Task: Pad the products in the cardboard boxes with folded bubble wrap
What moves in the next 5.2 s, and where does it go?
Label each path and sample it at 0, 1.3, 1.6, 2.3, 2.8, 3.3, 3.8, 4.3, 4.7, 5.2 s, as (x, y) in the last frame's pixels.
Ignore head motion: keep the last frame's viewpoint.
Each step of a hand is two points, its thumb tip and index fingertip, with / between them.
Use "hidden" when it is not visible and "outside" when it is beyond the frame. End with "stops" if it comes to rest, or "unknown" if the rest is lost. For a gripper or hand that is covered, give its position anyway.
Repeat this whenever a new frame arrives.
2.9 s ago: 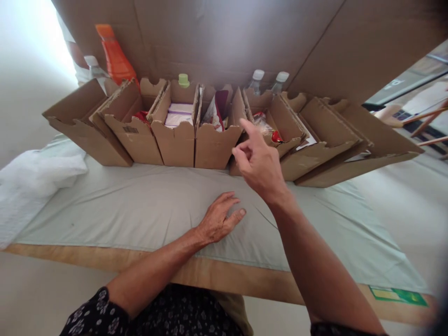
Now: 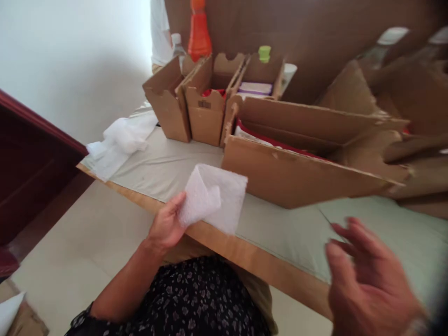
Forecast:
short bubble wrap sheet: (212, 198) (298, 278) (264, 232) (264, 232) (259, 239) (210, 220) (207, 213) (207, 209) (205, 214) (207, 220)
left hand: (186, 190)/(193, 192) (229, 249)/(230, 249) (219, 207)/(218, 192) (227, 218)/(236, 211) (220, 213)/(222, 213) (206, 210)/(216, 197) (195, 235)/(203, 227) (197, 239)/(198, 219) (195, 228)/(201, 222) (196, 225)/(201, 220)
right hand: (321, 242)/(337, 220) (356, 274)/(353, 272) (324, 250)/(341, 235) (330, 247)/(324, 235) (302, 247)/(299, 245) (219, 261)/(211, 243) (235, 262)/(231, 245) (215, 241)/(206, 234) (218, 244)/(212, 236) (217, 241)/(213, 227)

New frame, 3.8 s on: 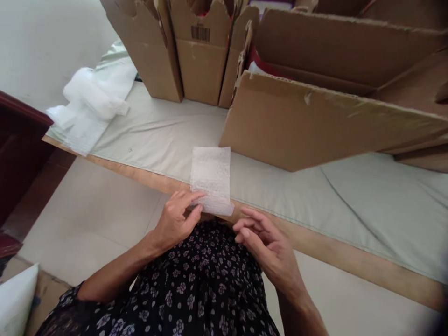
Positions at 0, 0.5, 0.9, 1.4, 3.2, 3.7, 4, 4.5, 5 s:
cardboard box with red-and-white pouch: (326, 98) (326, 98) (326, 98) (326, 98) (333, 109) (329, 114) (318, 114) (305, 113) (415, 111)
short bubble wrap sheet: (211, 181) (211, 177) (209, 182) (211, 188) (314, 74) (297, 98) (311, 94) (343, 85) (399, 68)
left hand: (199, 204)/(207, 195) (202, 207)/(202, 187) (198, 197)/(204, 191) (200, 194)/(205, 188) (341, 88)/(293, 101) (335, 93)/(291, 98) (329, 90)/(290, 95) (239, 128)/(223, 99) (267, 159)/(254, 134)
right hand: (244, 225)/(239, 209) (221, 207)/(210, 202) (224, 210)/(218, 203) (224, 207)/(218, 194) (350, 70)/(343, 75) (336, 105)/(330, 113) unknown

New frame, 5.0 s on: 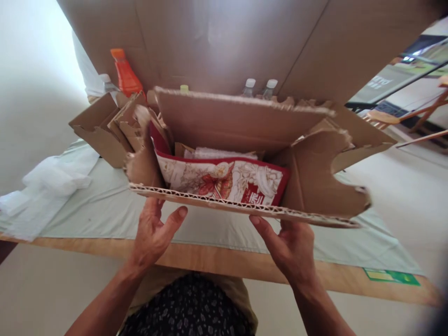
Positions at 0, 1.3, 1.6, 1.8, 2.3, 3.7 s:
cardboard box with red-and-white pouch: (242, 168) (234, 164) (225, 151) (223, 140) (221, 137) (216, 129)
short bubble wrap sheet: (223, 154) (234, 160) (227, 144) (225, 133) hidden hidden
right hand: (253, 213)/(258, 207) (231, 200)/(245, 201) (225, 181)/(236, 182) (229, 168)/(233, 174) (214, 173)/(212, 163) (298, 224)/(317, 188)

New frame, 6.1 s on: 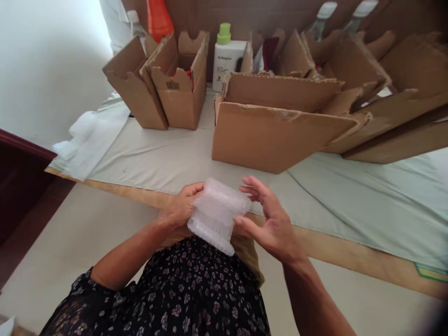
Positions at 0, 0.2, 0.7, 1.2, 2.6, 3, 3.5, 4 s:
long bubble wrap sheet: (217, 215) (237, 219) (236, 216) (232, 229) (235, 196) (235, 196) (212, 180) (206, 185)
left hand: (216, 198)/(212, 197) (233, 230)/(231, 223) (214, 243)/(214, 240) (213, 236)/(208, 233) (186, 186)/(179, 183) (182, 169)/(177, 166) (196, 203)/(212, 191) (212, 214)/(218, 212)
right hand: (239, 209)/(247, 180) (262, 180)/(257, 179) (288, 178)/(285, 173) (272, 186)/(272, 182) (289, 198)/(296, 191) (287, 216)/(289, 204) (243, 216)/(235, 207) (257, 223)/(250, 200)

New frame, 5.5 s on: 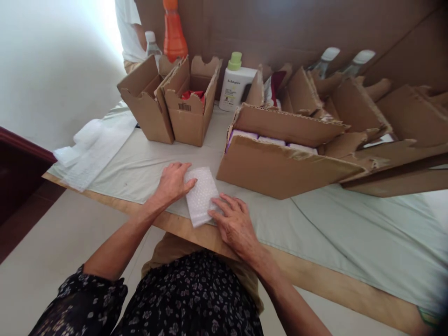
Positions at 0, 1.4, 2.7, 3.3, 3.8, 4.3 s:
cardboard box with purple-and-white packs: (283, 154) (283, 154) (283, 154) (285, 158) (271, 165) (212, 162)
long bubble wrap sheet: (202, 196) (236, 210) (283, 144) (282, 142) (262, 158) (207, 162)
left hand: (192, 181)/(191, 168) (195, 204)/(203, 206) (277, 115)/(265, 127) (250, 162)/(234, 138) (224, 188)/(208, 172) (208, 232)/(184, 203)
right hand: (221, 217)/(210, 215) (266, 226)/(255, 222) (313, 148)/(318, 157) (325, 174)/(322, 155) (317, 198)/(318, 160) (253, 145)/(254, 129)

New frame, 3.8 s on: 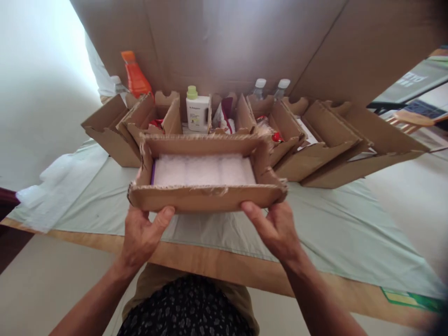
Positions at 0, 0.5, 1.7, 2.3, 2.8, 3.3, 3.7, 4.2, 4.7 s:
cardboard box with purple-and-white packs: (206, 177) (168, 180) (187, 131) stops
cardboard box with red snack packets: (150, 121) (150, 121) (150, 121) (150, 121) (150, 121) (150, 121) (150, 121) (141, 138) (188, 210)
long bubble wrap sheet: (204, 172) (165, 181) (189, 121) stops
left hand: (171, 204)/(163, 191) (178, 249)/(146, 224) (200, 183)/(194, 165) (196, 184)/(191, 166) (188, 178)/(176, 158) (189, 177)/(176, 154) (188, 176)/(177, 158) (139, 183)/(124, 170) (141, 237)/(124, 217)
right hand: (246, 200)/(250, 167) (203, 160)/(209, 145) (206, 177)/(206, 168) (213, 171)/(209, 163) (233, 137)/(232, 140) (195, 136)/(202, 134) (186, 132)/(194, 127) (145, 139)/(148, 148) (260, 204)/(252, 173)

